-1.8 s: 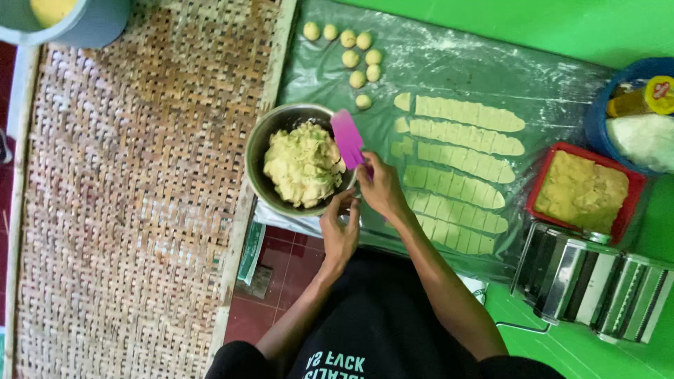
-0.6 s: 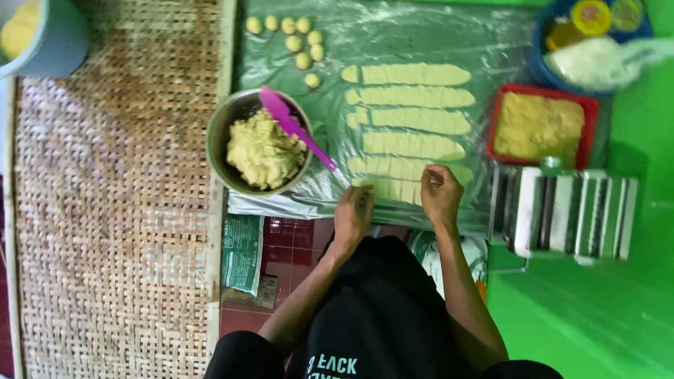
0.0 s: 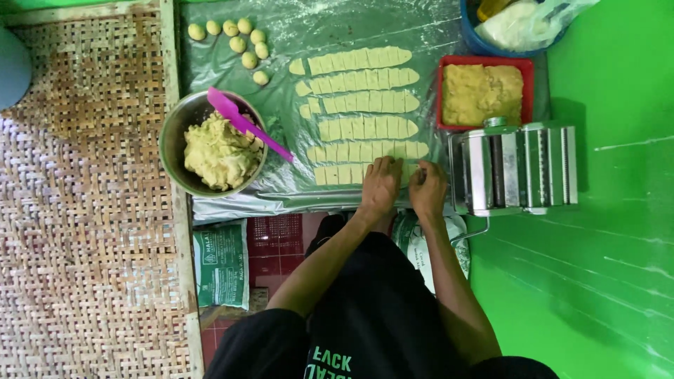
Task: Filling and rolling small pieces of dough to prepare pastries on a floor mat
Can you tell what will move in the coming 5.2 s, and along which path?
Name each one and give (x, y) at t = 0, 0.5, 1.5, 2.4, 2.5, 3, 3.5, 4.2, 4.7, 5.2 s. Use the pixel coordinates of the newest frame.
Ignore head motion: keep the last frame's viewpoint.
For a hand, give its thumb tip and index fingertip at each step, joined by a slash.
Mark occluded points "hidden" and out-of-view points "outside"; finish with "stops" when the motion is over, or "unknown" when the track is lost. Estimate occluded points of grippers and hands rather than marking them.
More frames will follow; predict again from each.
small flat dough piece: (418, 175) (417, 174) (417, 172) (253, 151) (226, 136) (170, 71) (180, 42) (174, 37) (166, 34) (170, 32)
small flat dough piece: (404, 174) (404, 174) (407, 164) (235, 169) (209, 155) (147, 94) (157, 114) (173, 117) (154, 96) (151, 58)
left hand: (400, 172)/(401, 164) (403, 168)/(397, 167) (411, 160)/(412, 154) (239, 167)/(238, 163) (212, 151)/(213, 148) (146, 88)/(151, 86) (145, 103)/(149, 100) (163, 106)/(165, 100) (147, 95)/(139, 82) (138, 55)/(119, 37)
right hand: (418, 173)/(419, 164) (416, 169)/(420, 166) (425, 168)/(426, 161) (245, 152)/(242, 141) (215, 135)/(211, 127) (157, 67)/(154, 62) (167, 33)/(167, 34) (162, 26)/(155, 22) (149, 17)/(141, 11) (157, 55)/(158, 51)

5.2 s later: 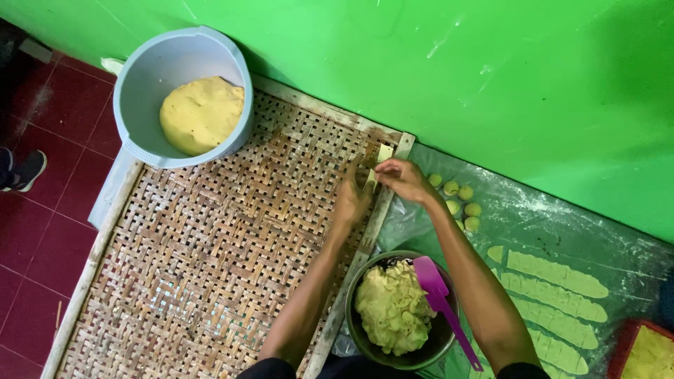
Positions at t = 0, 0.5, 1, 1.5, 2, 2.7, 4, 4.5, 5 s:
small flat dough piece: (371, 179) (372, 154) (373, 152) stops
left hand: (374, 184)/(363, 157) (371, 153)/(367, 143) (375, 158)/(368, 152) (373, 163)/(365, 149) (392, 232)/(391, 220) outside/(528, 378) outside outside outside
right hand: (376, 178)/(375, 170) (377, 152)/(376, 147) (379, 148)/(380, 144) (379, 148)/(382, 145) (422, 181)/(426, 177) (591, 377)/(595, 376) outside outside outside

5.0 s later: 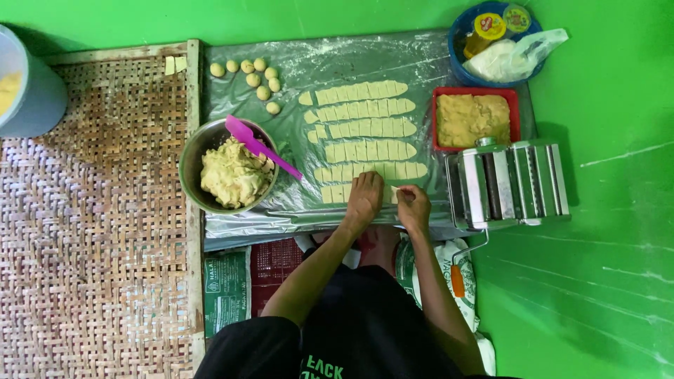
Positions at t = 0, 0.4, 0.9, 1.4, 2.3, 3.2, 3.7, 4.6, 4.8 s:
small flat dough piece: (395, 194) (397, 195) (378, 193) (241, 167) (152, 82) (146, 67) stops
small flat dough piece: hidden (378, 189) (358, 196) (242, 189) (164, 103) (148, 89) (131, 80) (139, 71) (136, 69)
left hand: (382, 186)/(380, 181) (383, 183)/(386, 179) (350, 186)/(355, 180) (237, 184)/(238, 175) (154, 92)/(155, 93) (145, 78)/(151, 79) (127, 74)/(121, 66) (135, 78)/(124, 71) (128, 74)/(120, 69)
right hand: (398, 194)/(399, 189) (403, 194)/(404, 187) (384, 186)/(384, 179) (238, 160)/(240, 154) (151, 74)/(152, 70) (144, 60)/(141, 55) (154, 55)/(150, 51) (142, 64)/(139, 60) (141, 63)/(138, 60)

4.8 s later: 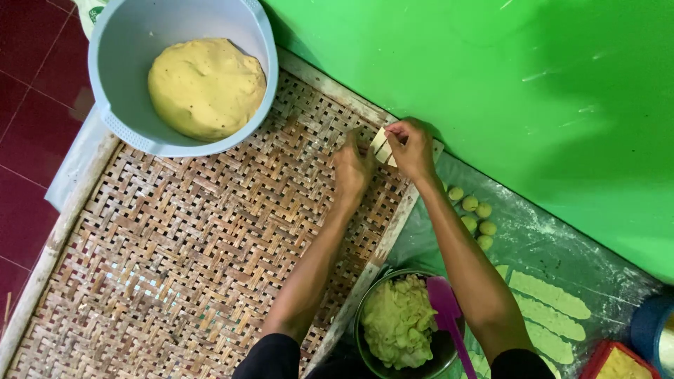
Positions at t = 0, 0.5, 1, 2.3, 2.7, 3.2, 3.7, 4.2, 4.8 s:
left hand: (374, 151)/(365, 134) (375, 150)/(365, 135) (372, 200)/(373, 186) outside outside outside outside outside outside
right hand: (387, 136)/(386, 130) (386, 136)/(386, 131) (423, 194)/(425, 189) outside outside outside outside outside outside

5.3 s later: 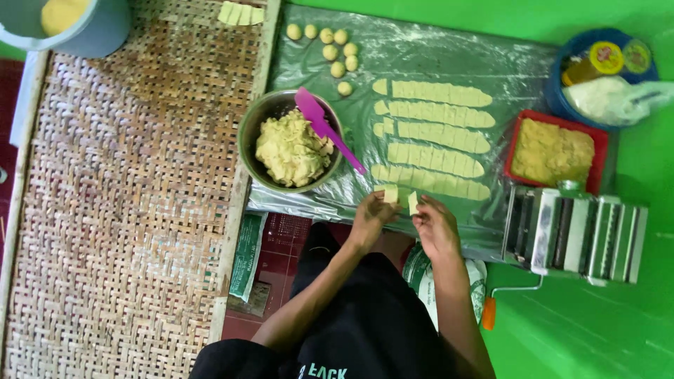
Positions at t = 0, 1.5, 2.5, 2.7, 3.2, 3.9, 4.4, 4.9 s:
small flat dough piece: (413, 203) (195, 39) (194, 17) (196, 19) hidden hidden hidden (207, 18)
small flat dough piece: (391, 194) (178, 41) (180, 28) (181, 31) (188, 25) (192, 26) (192, 25) (185, 21)
left hand: (396, 205)/(391, 193) (192, 46)/(176, 44) (194, 30)/(178, 28) (194, 31)/(180, 31) (178, 18)/(183, 22) (186, 30)/(186, 32) (180, 24)/(182, 26) (178, 26)/(180, 26)
right hand: (416, 206)/(422, 196) (196, 37)/(203, 33) (199, 13)/(199, 10) (201, 15)/(200, 11) (194, 11)/(197, 16) (199, 24)/(197, 19) (202, 21)/(202, 20) (204, 15)/(202, 13)

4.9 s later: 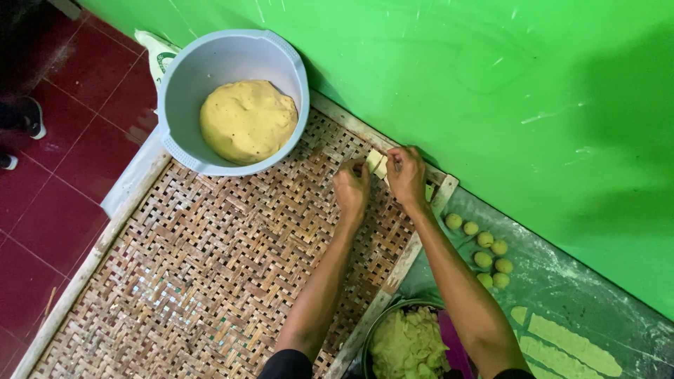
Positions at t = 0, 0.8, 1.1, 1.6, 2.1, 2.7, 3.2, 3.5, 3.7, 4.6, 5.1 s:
small flat dough piece: (374, 160) (390, 159) stops
left hand: (367, 165)/(367, 164) (399, 249)/(406, 242) (463, 346)/(472, 343) outside outside outside outside outside outside outside outside
right hand: (391, 159)/(390, 156) (455, 282)/(455, 272) (517, 356)/(515, 346) outside outside outside outside outside outside outside outside

